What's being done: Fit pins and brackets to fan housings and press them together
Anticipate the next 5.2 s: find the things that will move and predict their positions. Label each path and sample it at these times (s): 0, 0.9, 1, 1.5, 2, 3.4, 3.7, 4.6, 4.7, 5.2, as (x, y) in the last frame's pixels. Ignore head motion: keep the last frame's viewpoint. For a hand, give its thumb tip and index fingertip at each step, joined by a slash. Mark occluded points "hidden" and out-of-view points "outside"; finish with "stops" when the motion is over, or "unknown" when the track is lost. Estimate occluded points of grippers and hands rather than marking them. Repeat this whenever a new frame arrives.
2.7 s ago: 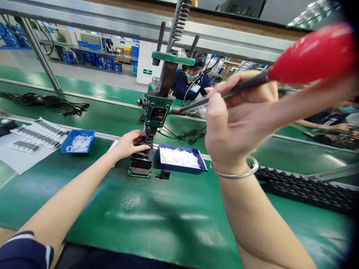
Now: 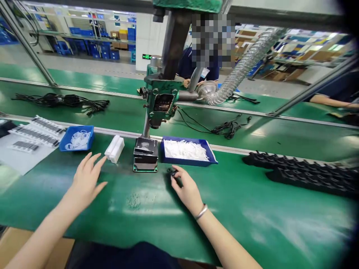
black plastic bracket: (173, 173) (158, 188) (151, 190) (148, 193) (148, 191) (155, 193) stops
left hand: (108, 176)/(110, 160) (150, 200)/(147, 178) (150, 199)/(147, 178) (150, 199)/(148, 180) (149, 200)/(149, 183) (155, 209)/(154, 188) stops
right hand: (171, 178)/(171, 179) (157, 189)/(158, 185) (151, 193)/(152, 188) (146, 195)/(147, 189) (153, 177)/(158, 160) (151, 163)/(157, 139) (151, 163)/(156, 140) (153, 160)/(156, 140) stops

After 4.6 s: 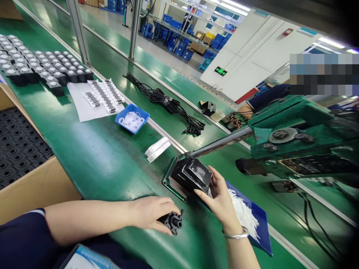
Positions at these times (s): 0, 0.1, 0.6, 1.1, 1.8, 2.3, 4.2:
black fan housing with white insert: (172, 222) (172, 222) (172, 221) (170, 217) (170, 216) (174, 218) (221, 166)
black plastic bracket: (176, 221) (176, 222) (176, 220) (174, 218) (174, 218) (177, 219) (225, 162)
stack of black plates: (194, 173) (194, 174) (193, 175) (192, 170) (192, 169) (192, 167) (188, 167)
left hand: (174, 242)/(181, 216) (174, 242)/(181, 217) (174, 240)/(180, 215) (169, 232)/(180, 215) (169, 226)/(182, 217) (173, 229)/(183, 217) (227, 178)/(222, 160)
right hand: (195, 188)/(209, 167) (196, 187)/(208, 168) (197, 188)/(206, 168) (198, 188)/(211, 163) (209, 183)/(212, 168) (210, 185)/(219, 165) unknown

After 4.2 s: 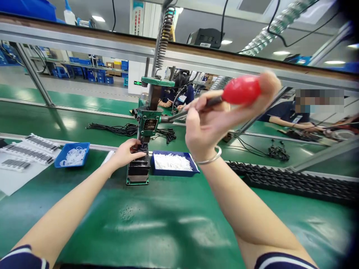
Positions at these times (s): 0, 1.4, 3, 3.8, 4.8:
press lever with red knob: (210, 102) (174, 87) stops
black fan housing with white insert: (140, 149) (251, 179) (248, 176) stops
black plastic bracket: (141, 146) (253, 175) hidden hidden hidden
left hand: (145, 154)/(142, 146) (185, 209)/(191, 201) (185, 214)/(187, 207) (190, 217)/(192, 210) outside
right hand: (188, 101)/(258, 60) (244, 173)/(256, 174) unknown

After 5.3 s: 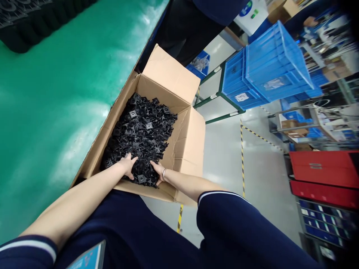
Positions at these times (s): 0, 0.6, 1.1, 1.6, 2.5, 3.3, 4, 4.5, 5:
handful of black plastic brackets: (142, 172) (142, 171) (141, 172) (141, 173) (142, 143) outside outside outside outside
left hand: (132, 185)/(136, 157) (138, 185)/(137, 157) (141, 186)/(140, 160) (142, 189)/(140, 164) (137, 170)/(146, 126) outside outside outside unknown
right hand: (149, 160)/(153, 163) (145, 161)/(142, 171) (143, 163)/(137, 170) (140, 161)/(133, 166) unknown

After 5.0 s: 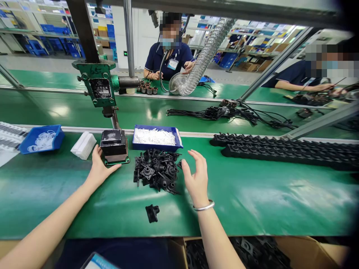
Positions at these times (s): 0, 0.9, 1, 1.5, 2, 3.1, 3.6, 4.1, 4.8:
left hand: (119, 162)/(102, 144) (116, 162)/(109, 137) (116, 161)/(107, 135) (116, 161)/(110, 135) (118, 152)/(112, 140) (157, 233)/(172, 229) unknown
right hand: (184, 160)/(187, 151) (134, 129)/(134, 124) unknown

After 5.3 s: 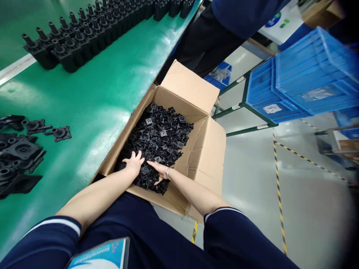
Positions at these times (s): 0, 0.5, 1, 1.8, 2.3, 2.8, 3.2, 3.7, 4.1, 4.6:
handful of black plastic brackets: (146, 173) (144, 175) (146, 174) (145, 178) (150, 172) (164, 140) (30, 141) outside outside outside
right hand: (147, 160)/(147, 163) (147, 165)/(147, 171) (148, 163)/(144, 172) (147, 163)/(140, 171) (150, 158)/(146, 161) (170, 121)/(162, 121) (57, 121)/(60, 115) (20, 138)/(10, 118) (9, 115)/(10, 97) (3, 112)/(12, 112)

